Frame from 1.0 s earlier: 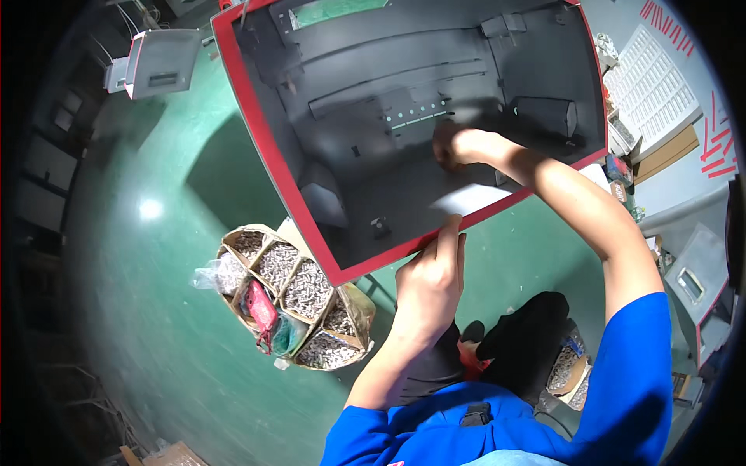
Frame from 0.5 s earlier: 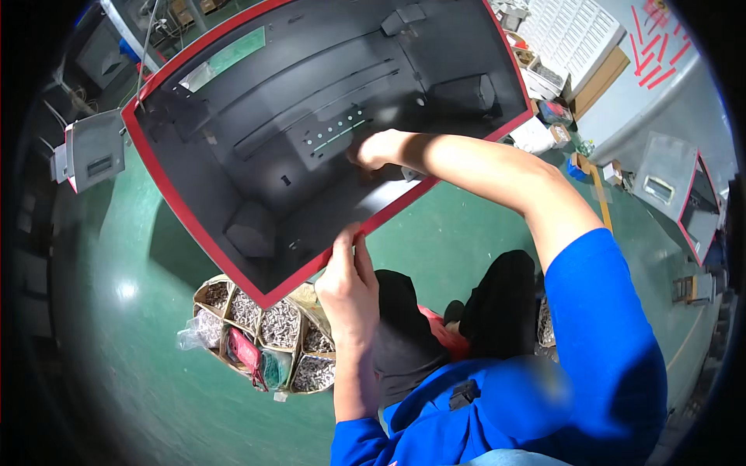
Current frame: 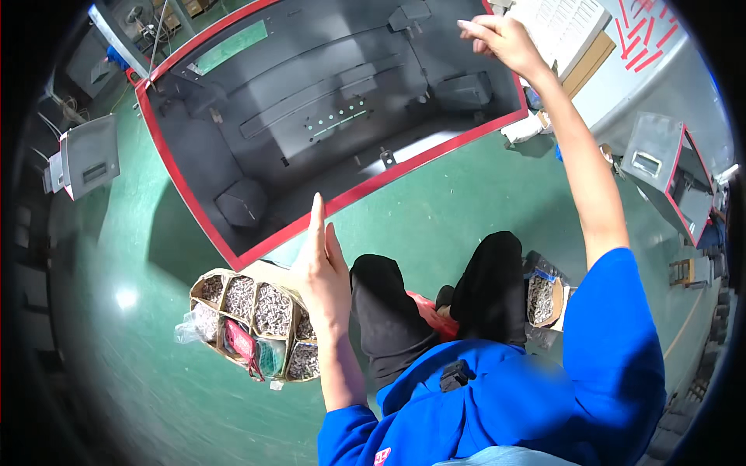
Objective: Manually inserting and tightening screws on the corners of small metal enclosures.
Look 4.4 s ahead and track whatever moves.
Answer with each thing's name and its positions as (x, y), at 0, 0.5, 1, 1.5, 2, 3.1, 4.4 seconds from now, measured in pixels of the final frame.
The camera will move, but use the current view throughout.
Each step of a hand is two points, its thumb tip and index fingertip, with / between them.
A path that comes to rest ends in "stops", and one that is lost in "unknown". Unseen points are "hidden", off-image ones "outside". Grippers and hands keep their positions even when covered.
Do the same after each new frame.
gray metal enclosure with red rim: (326, 116) (363, 89) (413, 148) (413, 148) (413, 148) (360, 109) (352, 115)
handful of small screws: hidden hidden (453, 260) (463, 275) (448, 279) (352, 244) (297, 263)
single small screw: hidden hidden hidden (466, 261) (457, 268) (423, 44) (374, 43)
left hand: (330, 229)/(321, 201) (368, 249)/(376, 242) (423, 238)/(450, 201) (437, 247)/(466, 206) (417, 249)/(456, 212) (319, 215)/(362, 189) (264, 237)/(275, 232)
right hand: (464, 30)/(471, 41) (489, 120)/(495, 109) (509, 243)/(503, 230) (489, 276)/(488, 264) (474, 274)/(475, 264) (439, 45)/(448, 41) (460, 206)/(454, 212)

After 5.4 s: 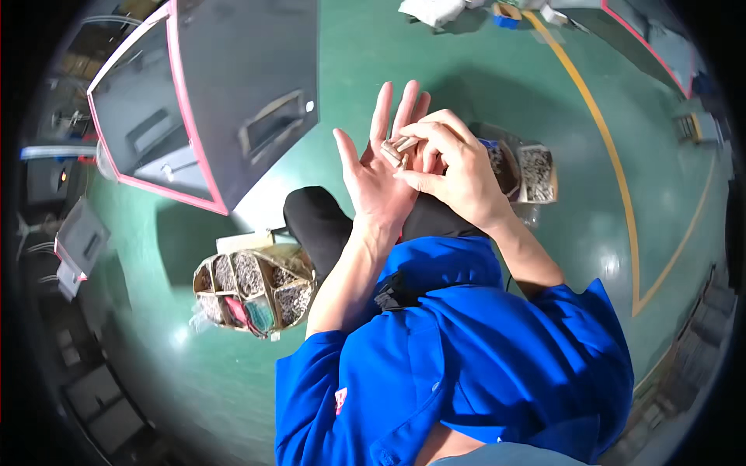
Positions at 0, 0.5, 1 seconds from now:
handful of small screws: (396, 150) (486, 179) hidden
left hand: (329, 130)/(389, 87) (465, 136)/(501, 132) (479, 161)/(498, 173)
right hand: (405, 175)/(407, 135) (486, 192)/(488, 171) (487, 199)/(488, 183)

